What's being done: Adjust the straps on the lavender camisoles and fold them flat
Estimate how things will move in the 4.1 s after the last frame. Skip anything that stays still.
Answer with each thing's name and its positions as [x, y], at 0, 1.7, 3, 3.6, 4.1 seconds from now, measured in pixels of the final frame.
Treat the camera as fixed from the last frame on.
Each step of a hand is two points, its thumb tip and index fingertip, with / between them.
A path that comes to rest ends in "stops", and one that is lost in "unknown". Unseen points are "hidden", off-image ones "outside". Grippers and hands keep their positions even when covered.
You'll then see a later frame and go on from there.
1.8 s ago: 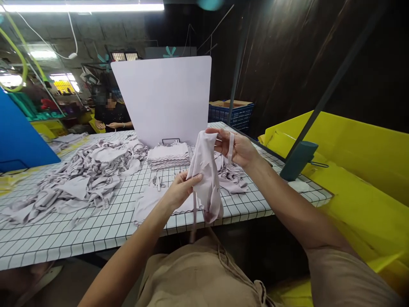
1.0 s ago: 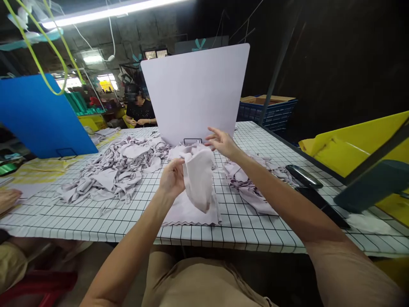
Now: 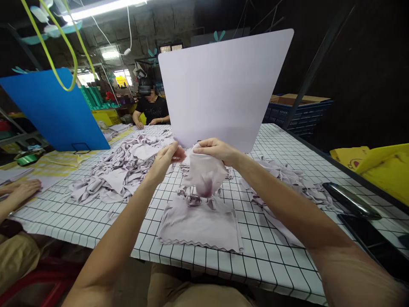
lavender camisole with scalloped hem: [205, 173] [201, 136] [202, 225] stops
left hand: [181, 142]/[185, 155] [168, 129]/[164, 128] [177, 190]/[178, 190] [180, 187]/[180, 186] [184, 188]/[181, 190]

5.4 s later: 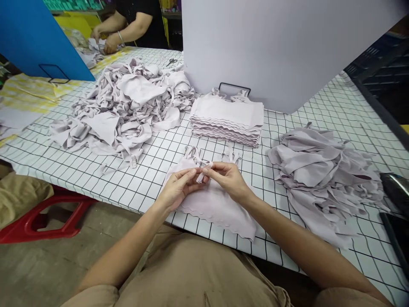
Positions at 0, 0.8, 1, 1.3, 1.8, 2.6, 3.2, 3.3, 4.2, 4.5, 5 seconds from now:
lavender camisole with scalloped hem: [214, 205] [209, 205] [211, 204] [215, 202] [215, 199] [209, 198] [209, 198] [209, 198] [207, 194] [206, 191] [213, 196]
left hand: [199, 170]/[204, 169] [203, 181]/[197, 181] [201, 182]/[196, 185] [202, 180]/[200, 180] [204, 178]/[203, 174] [207, 180]/[206, 180] [207, 179]/[207, 181] [207, 180]/[206, 182] [188, 177]/[188, 169] [194, 197]/[194, 170] [225, 162]/[226, 159]
right hand: [202, 168]/[204, 180] [203, 176]/[203, 185] [208, 170]/[210, 180] [206, 174]/[200, 158] [211, 166]/[211, 168] [207, 175]/[208, 179] [208, 175]/[208, 179] [209, 174]/[209, 180] [191, 145]/[192, 147] [215, 219]/[214, 185] [232, 145]/[234, 150]

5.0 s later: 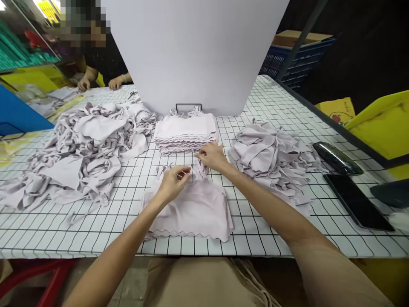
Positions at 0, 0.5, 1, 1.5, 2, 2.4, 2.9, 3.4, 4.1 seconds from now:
left hand: [190, 173]/[192, 170] [189, 150]/[194, 153] [199, 183]/[200, 189] [199, 183]/[197, 186] [201, 198]/[198, 196] [202, 197]/[200, 200] stops
right hand: [196, 155]/[199, 159] [199, 164]/[196, 171] [210, 168]/[204, 172] [198, 181]/[196, 184] [206, 185]/[207, 188] [201, 193]/[202, 197] stops

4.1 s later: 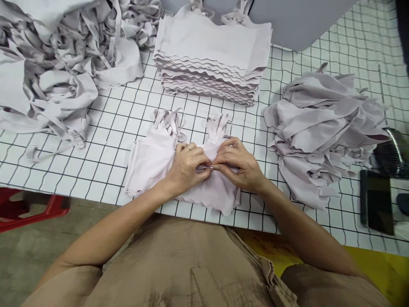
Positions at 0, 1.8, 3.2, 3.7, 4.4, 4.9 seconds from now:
lavender camisole with scalloped hem: [185, 177] [188, 185] stops
right hand: [214, 164]/[213, 168] [315, 184]/[312, 180] unknown

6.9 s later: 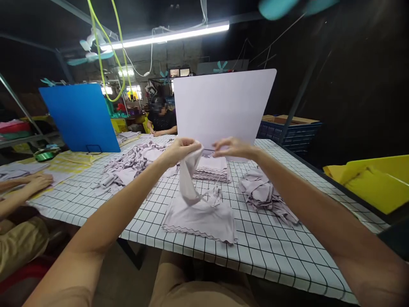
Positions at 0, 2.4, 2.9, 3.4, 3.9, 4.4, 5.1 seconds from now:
lavender camisole with scalloped hem: [190, 175] [210, 136] [202, 193] [201, 213] [203, 219] [202, 210] [200, 211]
left hand: [205, 144]/[198, 152] [185, 132]/[185, 129] [175, 195]/[176, 198] [184, 222]/[190, 212] [185, 180]/[182, 181] [187, 175]/[188, 177] [185, 177]/[189, 182]
right hand: [214, 159]/[212, 155] [234, 133]/[236, 127] [230, 200]/[231, 203] [222, 249]/[218, 216] [198, 183]/[194, 182] [183, 170]/[184, 175] [191, 178]/[185, 175]

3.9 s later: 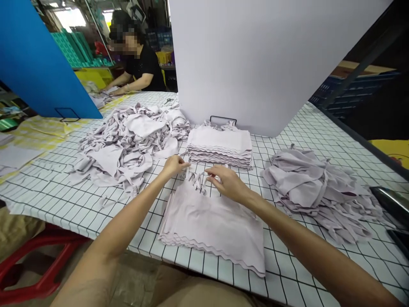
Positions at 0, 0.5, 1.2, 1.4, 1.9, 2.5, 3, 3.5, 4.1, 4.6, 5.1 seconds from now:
left hand: [188, 165]/[185, 166] [191, 163]/[193, 165] [189, 174]/[195, 178] [198, 187]/[195, 183] [201, 194]/[201, 188] [199, 195]/[197, 193] [207, 208]/[205, 203] [210, 206]/[208, 208] [209, 205]/[207, 208] [211, 206]/[207, 210] [199, 205]/[195, 205]
right hand: [208, 177]/[203, 175] [186, 158]/[188, 164] [199, 172]/[189, 168] [199, 178]/[188, 173] [206, 182]/[193, 178] [201, 191]/[199, 193] [209, 192]/[209, 194] [210, 201]/[211, 204] [209, 201]/[209, 205] [211, 201]/[212, 211] [195, 172]/[196, 175]

